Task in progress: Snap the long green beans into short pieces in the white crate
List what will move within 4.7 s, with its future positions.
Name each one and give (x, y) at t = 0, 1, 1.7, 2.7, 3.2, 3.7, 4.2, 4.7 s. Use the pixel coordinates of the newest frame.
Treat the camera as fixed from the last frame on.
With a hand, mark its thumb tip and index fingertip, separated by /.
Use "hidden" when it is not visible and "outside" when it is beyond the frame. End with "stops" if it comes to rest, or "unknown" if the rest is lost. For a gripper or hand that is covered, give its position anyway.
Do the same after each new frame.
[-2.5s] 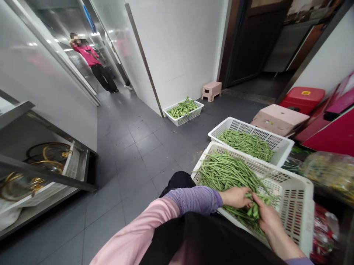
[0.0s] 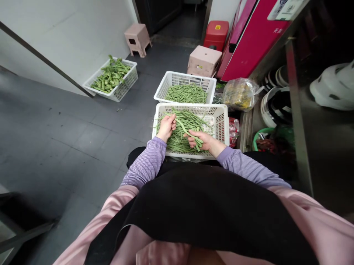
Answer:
small bunch of green beans: (191, 136) (193, 136) (195, 143) (196, 139) hidden hidden hidden hidden
bunch of long green beans: hidden hidden hidden hidden hidden (181, 135) (190, 133) (193, 131)
left hand: (176, 111)/(174, 118) (185, 117)/(182, 122) (184, 126)/(183, 129) (184, 133)/(183, 134) (183, 154)/(186, 153) (187, 158)/(190, 156) (193, 150)/(192, 151) (196, 123)/(198, 127)
right hand: (186, 132)/(186, 136) (188, 131)/(191, 134) (190, 139)/(192, 143) (189, 134)/(192, 135) (178, 111)/(176, 110) (182, 136)/(180, 128) (192, 129)/(191, 128) (193, 134)/(192, 133)

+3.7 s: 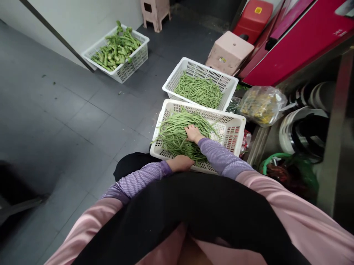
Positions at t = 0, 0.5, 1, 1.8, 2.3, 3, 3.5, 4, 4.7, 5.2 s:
bunch of long green beans: (185, 138) (196, 139) (201, 140) (191, 130) (187, 129) (192, 138) (181, 126) (190, 134) (190, 134) (202, 138)
left hand: (189, 170)/(191, 167) (197, 163)/(195, 163) (209, 136)/(209, 140) (195, 124)/(192, 125) (200, 129)/(195, 130) (206, 138)/(198, 139) (193, 123)/(186, 127) (207, 144)/(199, 147) (204, 138)/(198, 141) (205, 149)/(203, 146)
right hand: (186, 139)/(185, 130) (200, 137)/(199, 135) (202, 148)/(200, 145) (210, 151)/(209, 153) (228, 149)/(225, 160) (209, 148)/(207, 156) (210, 151)/(213, 160) (218, 133)/(221, 142) (210, 140)/(212, 149) (200, 143)/(205, 147)

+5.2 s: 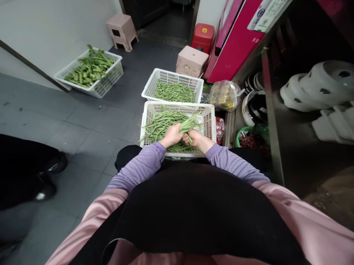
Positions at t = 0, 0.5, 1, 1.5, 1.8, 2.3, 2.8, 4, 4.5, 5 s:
bunch of long green beans: (183, 128) (169, 126) (162, 118) (171, 129) (165, 135) (165, 125) (181, 134) (180, 126) (176, 120) (163, 121)
left hand: (185, 134)/(183, 131) (173, 114)/(171, 118) (167, 115)/(165, 115) (178, 125)/(174, 128) (171, 124)/(168, 127) (172, 126)/(169, 129) (186, 139)/(183, 140) (183, 130)/(179, 130) (181, 124)/(176, 127) (165, 112)/(165, 115)
right hand: (181, 131)/(185, 132) (179, 135)/(185, 135) (180, 135)/(185, 139) (184, 137)/(187, 134) (176, 140)/(181, 144) (182, 134)/(187, 140) (179, 139)/(183, 144) (181, 129)/(183, 132) (181, 136)/(186, 139) (171, 101)/(175, 104)

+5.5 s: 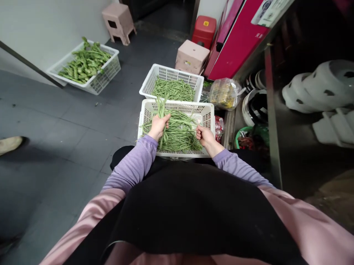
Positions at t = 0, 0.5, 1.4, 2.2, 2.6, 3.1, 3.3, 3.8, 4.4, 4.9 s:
bunch of long green beans: (163, 120) (167, 125) (170, 128) (177, 132) (176, 134) (182, 148) (175, 142) (161, 125) (166, 125) (170, 127)
left hand: (172, 113)/(167, 116) (177, 116)/(172, 121) (180, 120)/(174, 125) (186, 138)/(180, 138) (185, 137)/(181, 139) (195, 152)/(184, 153) (184, 132)/(179, 136) (159, 112)/(159, 116) (167, 113)/(167, 119) (175, 117)/(173, 122)
right hand: (195, 123)/(198, 128) (181, 128)/(183, 137) (179, 128)/(181, 135) unknown

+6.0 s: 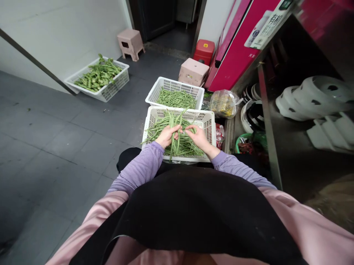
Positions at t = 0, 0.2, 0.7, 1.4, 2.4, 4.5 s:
bunch of long green beans: (175, 130) (175, 130) (175, 127) (183, 129) (167, 128) (190, 138)
left hand: (183, 124)/(182, 128) (183, 127)/(181, 129) (183, 129)/(180, 129) (186, 134)/(185, 131) (174, 119)/(173, 123) (186, 143)/(185, 142)
right hand: (184, 130)/(186, 130) (189, 116)/(189, 117) (191, 118)/(191, 120) (184, 130)/(188, 134) (185, 140)/(187, 143) unknown

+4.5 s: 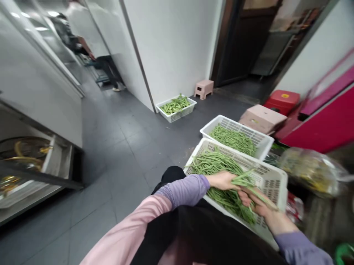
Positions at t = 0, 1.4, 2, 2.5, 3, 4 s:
bunch of long green beans: (241, 182) (210, 155) (211, 156) (214, 157) (218, 156) (221, 165)
left hand: (234, 184)/(233, 183) (209, 142)/(209, 147) (211, 144)/(211, 150) (215, 147)/(214, 151) unknown

